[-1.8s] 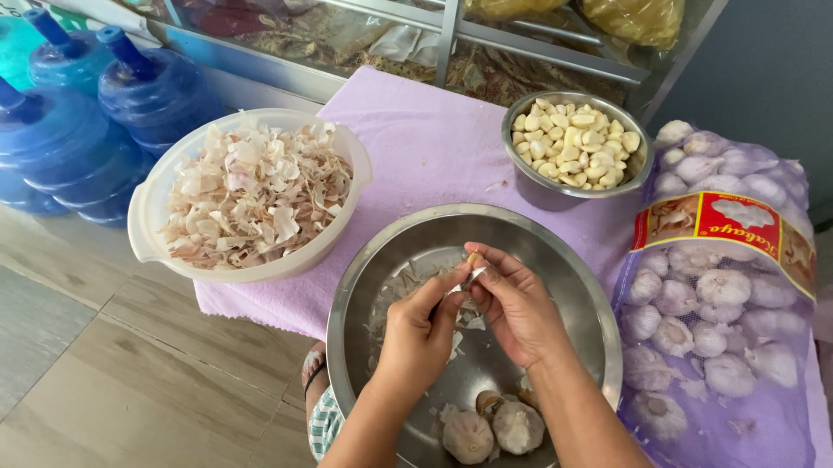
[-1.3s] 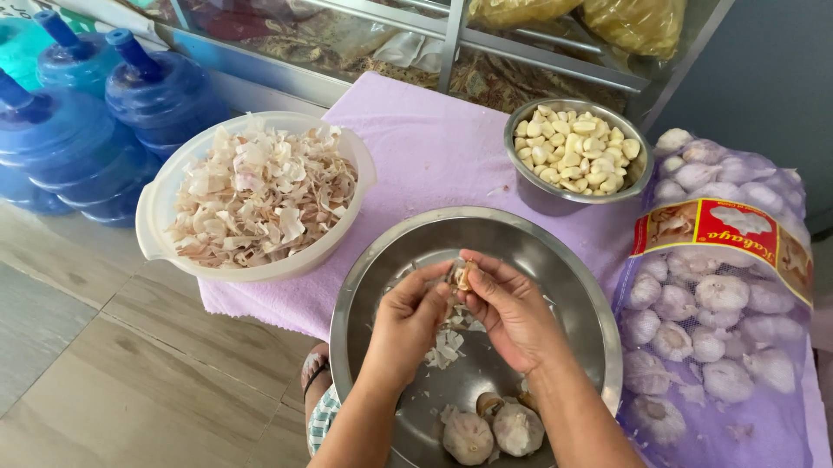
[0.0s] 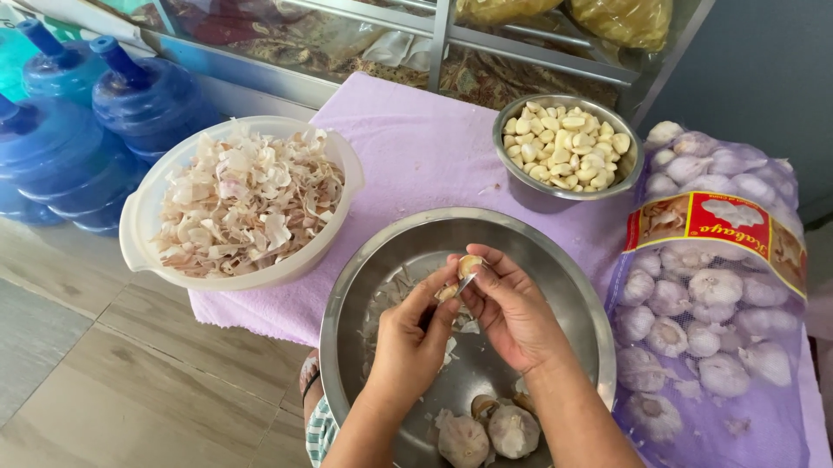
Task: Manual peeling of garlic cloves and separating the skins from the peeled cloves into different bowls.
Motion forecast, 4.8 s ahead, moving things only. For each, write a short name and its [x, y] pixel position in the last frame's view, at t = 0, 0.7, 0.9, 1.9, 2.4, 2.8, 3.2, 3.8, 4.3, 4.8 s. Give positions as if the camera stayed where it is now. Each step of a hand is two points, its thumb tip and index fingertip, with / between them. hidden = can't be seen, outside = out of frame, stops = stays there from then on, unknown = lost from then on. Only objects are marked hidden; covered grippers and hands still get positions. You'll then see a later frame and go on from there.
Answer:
small knife with dark green handle: [450, 294] [415, 284] [401, 272] [437, 294] [447, 292] [417, 283] [432, 283] [442, 295] [438, 288] [420, 284]
garlic clove: [470, 266] [458, 278] [469, 282] [471, 269] [474, 266] [455, 284] [466, 271] stops
left hand: [454, 304]/[457, 266] [425, 286]/[431, 258] [411, 281]/[414, 251] [446, 300]/[457, 278] [446, 299]/[456, 277] [426, 283]/[429, 264] [442, 299]/[438, 265] [454, 303]/[458, 266] [443, 293]/[453, 266] [432, 295]/[436, 261]
right hand: [474, 269]/[470, 251] [461, 283]/[450, 261] [468, 279]/[455, 267] [473, 272]/[466, 244] [471, 276]/[472, 249] [454, 294]/[457, 269] [464, 284]/[466, 260] [466, 288]/[459, 261] [453, 289]/[456, 267] [456, 289]/[457, 264]

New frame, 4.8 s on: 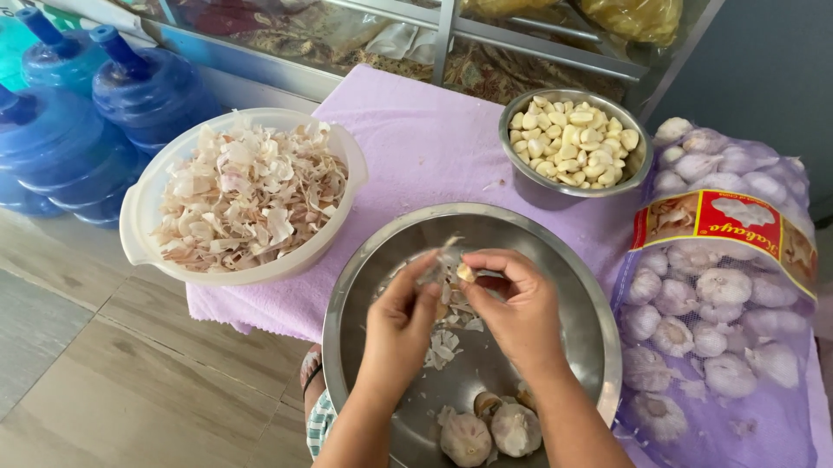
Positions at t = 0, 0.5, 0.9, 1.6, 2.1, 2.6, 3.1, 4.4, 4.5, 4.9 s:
small knife with dark green handle: [424, 281] [448, 292] [437, 291] [420, 310] [430, 285] [426, 300] [440, 298] [435, 287] [433, 287] [450, 296]
garlic clove: [466, 272] [470, 269] [463, 269] [490, 242] hidden hidden hidden hidden hidden hidden
garlic clove: [527, 395] [527, 395] [527, 395] [527, 395] [527, 395] [523, 394] [471, 274] [456, 277] [457, 279] [464, 262]
left hand: [436, 292]/[441, 258] [454, 298]/[462, 268] [439, 291]/[451, 268] [427, 282]/[433, 255] [443, 287]/[439, 273] [446, 289]/[446, 281] [456, 298]/[460, 270] [443, 292]/[448, 259] [445, 294]/[446, 257] [460, 303]/[463, 270]
right hand: [461, 286]/[462, 261] [472, 283]/[464, 258] [460, 284]/[459, 260] [498, 250]/[497, 225] [589, 139]/[596, 118] [528, 401]/[515, 400] [483, 275]/[471, 253] [456, 281]/[454, 262] [462, 277]/[451, 254] [473, 268]/[459, 251]

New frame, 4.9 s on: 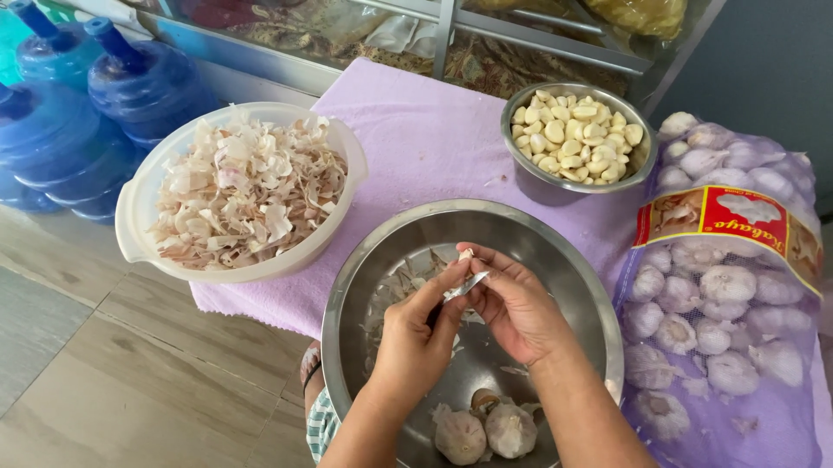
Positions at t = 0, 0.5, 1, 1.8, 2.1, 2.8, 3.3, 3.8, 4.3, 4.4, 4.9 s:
small knife with dark green handle: [452, 294] [455, 286] [437, 289] [396, 267] [415, 270] [441, 289] [446, 288] [442, 292] stops
garlic clove: [466, 259] [467, 262] [462, 275] [464, 288] [465, 270] [467, 266] stops
left hand: [462, 301]/[465, 267] [448, 297]/[464, 269] [449, 291]/[457, 267] [412, 277]/[413, 251] [424, 280]/[426, 252] [454, 296]/[461, 259] [451, 295]/[459, 262] [450, 294]/[460, 263] stops
right hand: [475, 265]/[461, 247] [472, 271]/[463, 251] [466, 274]/[455, 260] [463, 288]/[453, 274] [467, 275]/[456, 257] [465, 277]/[461, 246] [462, 273]/[457, 254] [462, 272]/[455, 252] [461, 272]/[456, 252] stops

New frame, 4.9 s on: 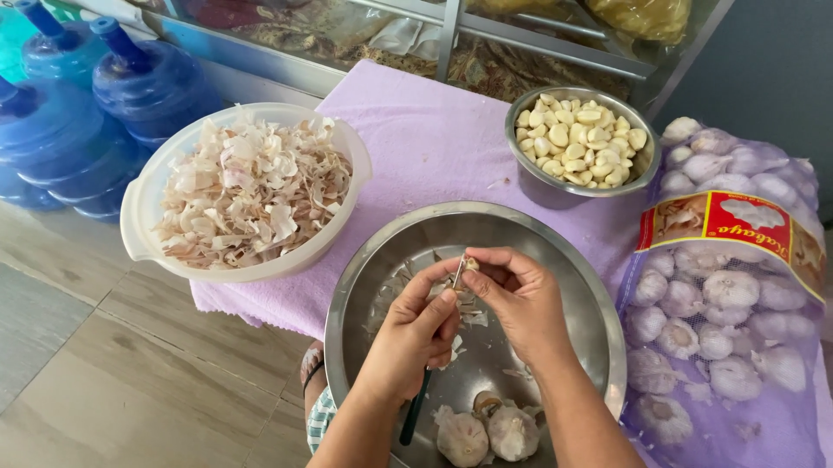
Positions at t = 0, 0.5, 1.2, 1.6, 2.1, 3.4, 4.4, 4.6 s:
small knife with dark green handle: [446, 299] [454, 301] [454, 299] [453, 301] [434, 298] [451, 291] [426, 292] [430, 285]
left hand: [452, 295]/[464, 263] [457, 302]/[470, 258] [459, 298]/[473, 259] [458, 293]/[471, 260] [438, 281]/[440, 246] [457, 298]/[468, 255] [427, 278]/[431, 244] [439, 287]/[443, 250]
right hand: [465, 279]/[469, 254] [470, 279]/[478, 255] [474, 275]/[478, 251] [477, 268]/[473, 251] [479, 265]/[475, 246] [474, 272]/[469, 248] [478, 267]/[475, 252] [481, 266]/[474, 244]

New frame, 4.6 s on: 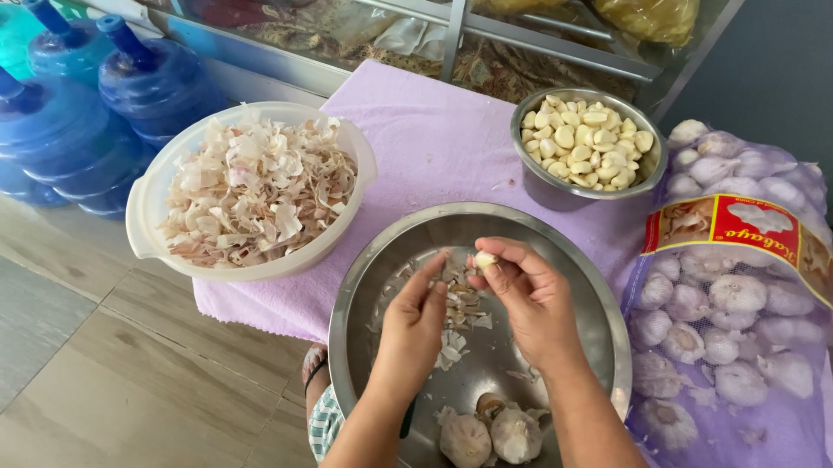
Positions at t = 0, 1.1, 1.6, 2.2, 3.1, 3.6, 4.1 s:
small knife with dark green handle: [433, 286] [452, 296] [457, 300] [477, 307] [461, 285] [440, 276] [451, 280]
garlic clove: [485, 260] [480, 266] [476, 262] [496, 252] [484, 263] [505, 241] hidden
left hand: [442, 289]/[446, 251] [457, 294]/[467, 265] [459, 300]/[473, 270] [475, 315]/[492, 286] [464, 298]/[472, 263] [446, 285]/[450, 254] [454, 288]/[460, 264]
right hand: [485, 268]/[478, 246] [482, 275]/[479, 252] [485, 269]/[474, 252] [513, 251]/[500, 238] [492, 260]/[480, 256] [520, 244]/[509, 232] [606, 154]/[604, 141]

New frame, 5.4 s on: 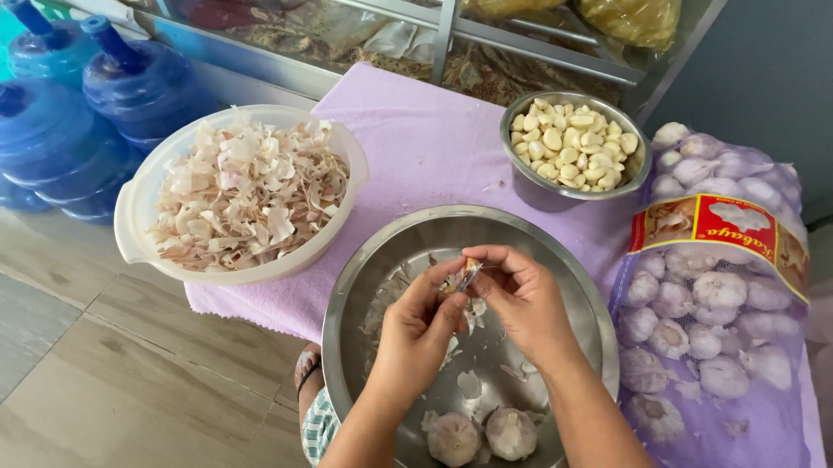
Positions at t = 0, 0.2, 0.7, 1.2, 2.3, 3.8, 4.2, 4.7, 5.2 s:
small knife with dark green handle: [454, 292] [454, 291] [452, 290] [418, 280] [451, 292] [448, 293] [449, 287] [443, 291] [434, 285]
left hand: [462, 299]/[464, 264] [461, 299]/[465, 264] [460, 299]/[466, 271] [423, 279]/[429, 262] [459, 300]/[464, 276] [456, 296]/[464, 267] [454, 295]/[462, 265] [445, 291]/[457, 269] [442, 293]/[447, 261]

